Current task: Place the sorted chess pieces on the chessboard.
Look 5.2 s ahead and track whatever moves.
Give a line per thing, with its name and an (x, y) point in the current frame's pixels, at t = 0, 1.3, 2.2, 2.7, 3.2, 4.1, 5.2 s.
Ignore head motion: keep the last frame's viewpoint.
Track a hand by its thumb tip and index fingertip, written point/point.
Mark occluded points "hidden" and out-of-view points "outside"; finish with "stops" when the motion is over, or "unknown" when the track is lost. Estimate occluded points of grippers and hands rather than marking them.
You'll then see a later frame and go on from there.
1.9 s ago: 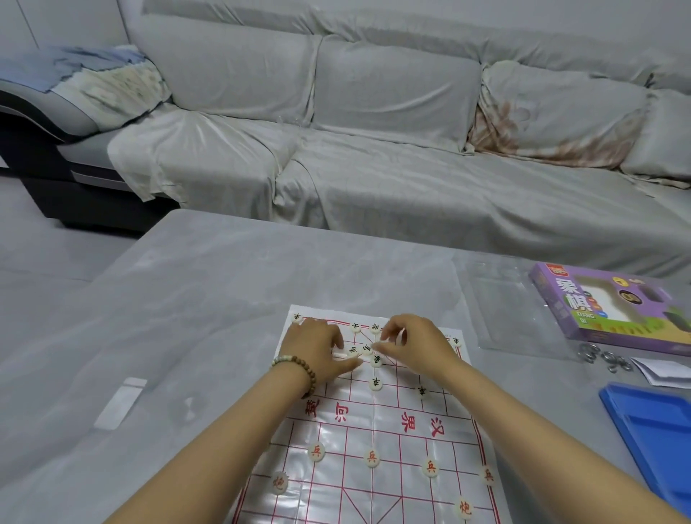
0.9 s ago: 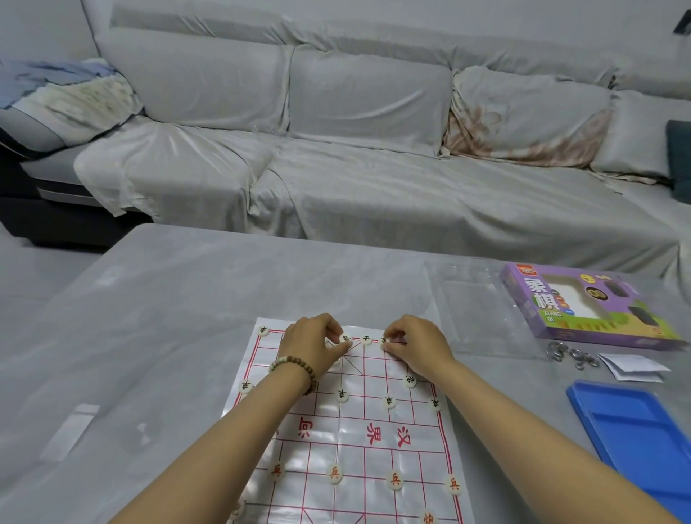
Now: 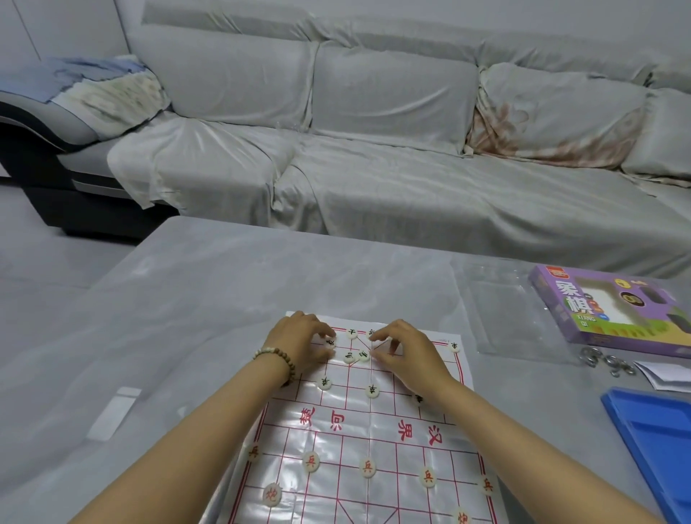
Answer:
round chess piece with dark character: (363, 355) (363, 355) (363, 355) (365, 353) (359, 340) (412, 313) (434, 340)
round chess piece with dark character: (350, 358) (350, 358) (350, 358) (349, 356) (310, 318) (312, 323) (312, 323)
round chess piece with dark character: (371, 334) (373, 333) (389, 333) stops
round chess piece with dark character: (330, 341) (330, 326) stops
left hand: (337, 342)/(336, 326) (337, 326)/(336, 315) (354, 326)/(349, 307) (356, 356)/(357, 340) (318, 318)/(309, 309) (321, 324)/(312, 304) (378, 384)/(358, 342)
right hand: (371, 349)/(368, 338) (368, 333)/(369, 326) (361, 355)/(356, 338) (360, 354)/(358, 339) (356, 338)/(353, 327) (409, 318)/(408, 309) (451, 368)/(445, 353)

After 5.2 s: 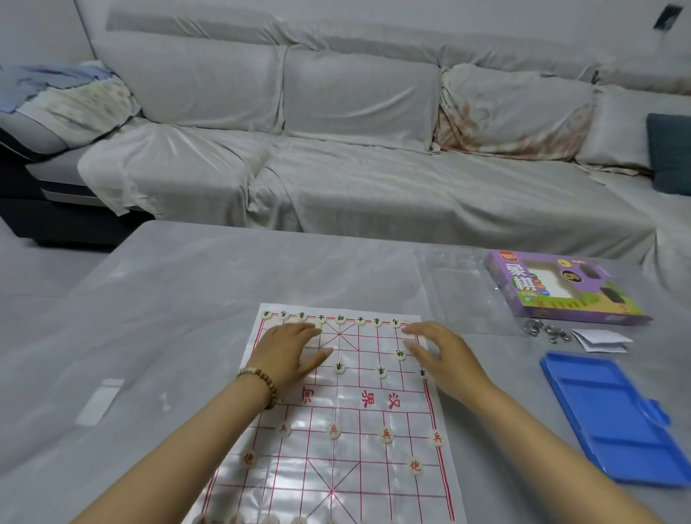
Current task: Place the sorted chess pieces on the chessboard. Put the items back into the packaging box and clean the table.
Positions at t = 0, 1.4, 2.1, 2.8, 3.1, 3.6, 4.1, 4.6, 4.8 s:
blue plastic case: (610, 414) (610, 414) (610, 414) (551, 415) (529, 444) (531, 457) (564, 411) (597, 437) (619, 448)
clear plastic packaging tray: (464, 294) (464, 294) (464, 294) (464, 294) (464, 294) (464, 294) (464, 294) (474, 312) (495, 353)
left hand: (337, 354)/(325, 325) (381, 398)/(353, 374) (579, 395)/(541, 406) (570, 424)/(533, 404) (548, 458)/(520, 430) (547, 467)/(518, 443) (520, 356)/(493, 334) (513, 351)/(491, 337) (525, 394)/(509, 389)
right hand: (405, 341)/(401, 329) (453, 411)/(445, 377) outside/(690, 435) (641, 448)/(618, 442) (635, 504)/(583, 477) (622, 477)/(575, 459) (634, 415)/(606, 410) (644, 430)/(645, 426) (661, 454)/(664, 442)

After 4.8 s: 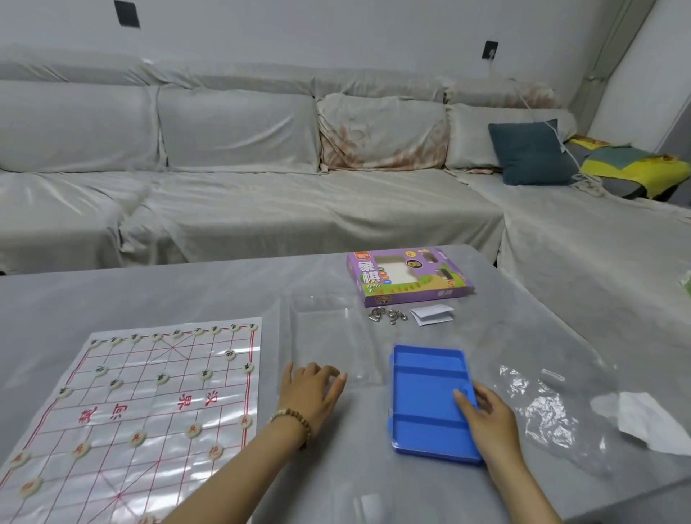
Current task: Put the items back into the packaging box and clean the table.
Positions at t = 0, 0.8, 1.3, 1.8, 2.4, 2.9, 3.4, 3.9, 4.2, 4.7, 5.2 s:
blue plastic case: (434, 401) (440, 413) (440, 413) (440, 413) (445, 386) (477, 371) (447, 372) (405, 397) (383, 431) (370, 439) (361, 394)
clear plastic packaging tray: (329, 341) (339, 387) (330, 388) (330, 388) (323, 389) (389, 428) (399, 441) (404, 488) (397, 482) (366, 421) (366, 421)
folded white paper: (432, 314) (425, 311) (388, 297) (314, 411) (312, 408) (350, 406) (357, 406) (363, 427) hidden hidden hidden
left hand: (342, 372)/(340, 372) (350, 324)/(345, 320) (316, 367)/(305, 344) (399, 427)/(385, 381) (392, 410)/(362, 380) (337, 471)/(358, 436) (390, 501)/(367, 423) (340, 422)/(326, 394) (333, 427)/(303, 392) (351, 426)/(320, 387) (354, 351)/(336, 326)
right hand: (455, 396)/(462, 385) (427, 307)/(428, 301) (400, 307)/(396, 298) (455, 393)/(464, 382) (478, 384)/(488, 366) (518, 378)/(523, 363) (480, 378)/(484, 359) (443, 383)/(441, 366) (418, 409)/(409, 384) (399, 431)/(393, 398) (402, 321)/(413, 313)

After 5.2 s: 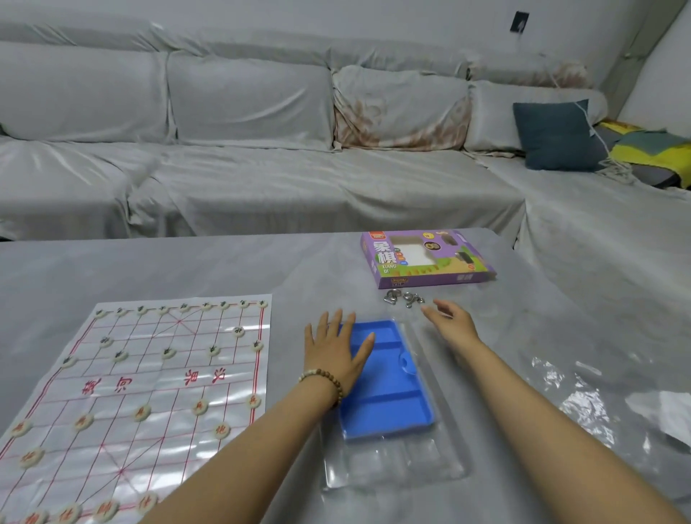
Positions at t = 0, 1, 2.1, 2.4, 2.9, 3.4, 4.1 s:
metal ring puzzle piece: (418, 300) (447, 346) (429, 457) stops
metal ring puzzle piece: (409, 299) (409, 299) (448, 397) (454, 426) (412, 454) stops
triangular metal wire puzzle: (392, 296) (392, 296) (392, 296) (392, 296) (392, 296) (392, 296) (413, 284)
left hand: (370, 335)/(350, 309) (363, 384)/(353, 353) (362, 400)/(347, 363) (362, 401)/(346, 364) (360, 399)/(348, 365) (363, 329)/(353, 308) (361, 328)/(354, 306)
right hand: (421, 306)/(432, 299) (454, 349)/(454, 344) (460, 413)/(465, 417) (452, 436)/(461, 439) (421, 422)/(413, 449) (395, 300)/(408, 295) (407, 282)/(419, 279)

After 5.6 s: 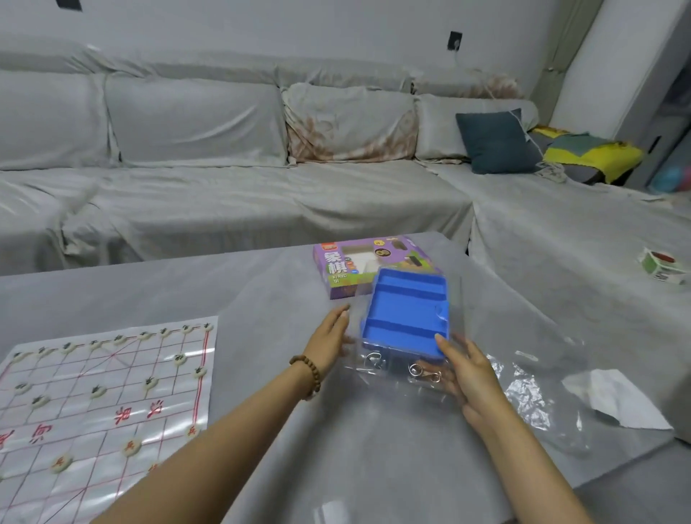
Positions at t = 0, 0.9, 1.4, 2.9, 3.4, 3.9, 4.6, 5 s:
blue plastic case: (407, 313) (453, 315) (478, 366) (455, 490) (430, 498) (427, 463) (437, 452) (417, 462)
clear plastic packaging tray: (405, 332) (446, 336) (480, 393) outside outside (450, 504) (455, 489) (438, 503)
purple chess packaging box: (373, 263) (331, 312) (307, 333) (316, 353) (312, 352) (316, 354) (317, 355) (315, 349)
metal ring puzzle piece: (432, 376) (479, 393) (535, 477) outside outside outside outside outside
metal ring puzzle piece: (416, 371) (461, 385) (510, 469) outside outside outside outside outside
triangular metal wire puzzle: (374, 361) (412, 372) (449, 457) outside outside outside outside outside
left hand: (349, 311)/(348, 303) (307, 345)/(306, 321) (375, 389)/(360, 356) (342, 408)/(348, 391) (315, 388)/(319, 389) (301, 367)/(303, 401) (314, 363)/(301, 407) (312, 360)/(329, 375)
right hand: (432, 338)/(443, 329) (483, 353)/(491, 336) (525, 414)/(527, 382) outside/(498, 456) (505, 517)/(465, 454) (513, 511)/(465, 436) (518, 520)/(478, 434) (494, 520)/(460, 439)

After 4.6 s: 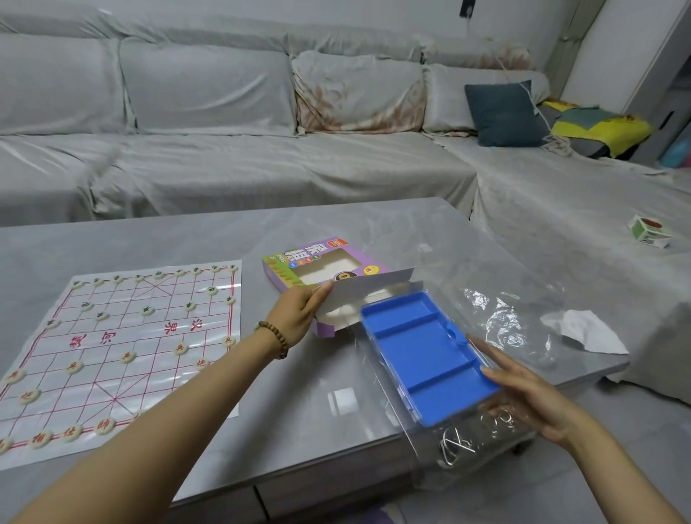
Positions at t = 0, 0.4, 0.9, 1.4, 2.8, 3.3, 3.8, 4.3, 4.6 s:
blue plastic case: (428, 355) (411, 361) (406, 372) (403, 366) (381, 341) (347, 294) (355, 282) (356, 275) (360, 268)
clear plastic packaging tray: (441, 380) (426, 388) (423, 399) (420, 395) (387, 364) (365, 338) (379, 330) (382, 315) (408, 306)
purple chess packaging box: (333, 277) (330, 274) (327, 281) (321, 279) (348, 282) (339, 285) (361, 292) (363, 288) (374, 279)
metal ring puzzle piece: (504, 419) (496, 421) (495, 421) (490, 421) (437, 370) (399, 337) hidden hidden hidden
metal ring puzzle piece: (488, 422) (481, 426) (481, 428) (475, 428) (421, 373) (388, 339) hidden hidden hidden
triangular metal wire puzzle: (455, 446) (443, 453) (448, 462) (440, 463) (380, 390) (357, 352) (363, 334) (357, 320) hidden
left hand: (331, 280)/(320, 313) (329, 279)/(342, 294) (333, 296)/(323, 329) (321, 288)/(338, 309) (333, 292)/(340, 313) (328, 293)/(340, 311) (351, 286)/(362, 321) (338, 274)/(348, 315) (375, 264)/(398, 295)
right hand: (483, 383)/(461, 340) (466, 383)/(446, 341) (465, 388)/(439, 349) (456, 377)/(439, 339) (443, 388)/(428, 322) (399, 331)/(427, 301) (404, 316)/(423, 293) (402, 308)/(427, 283) (415, 294)/(420, 280)

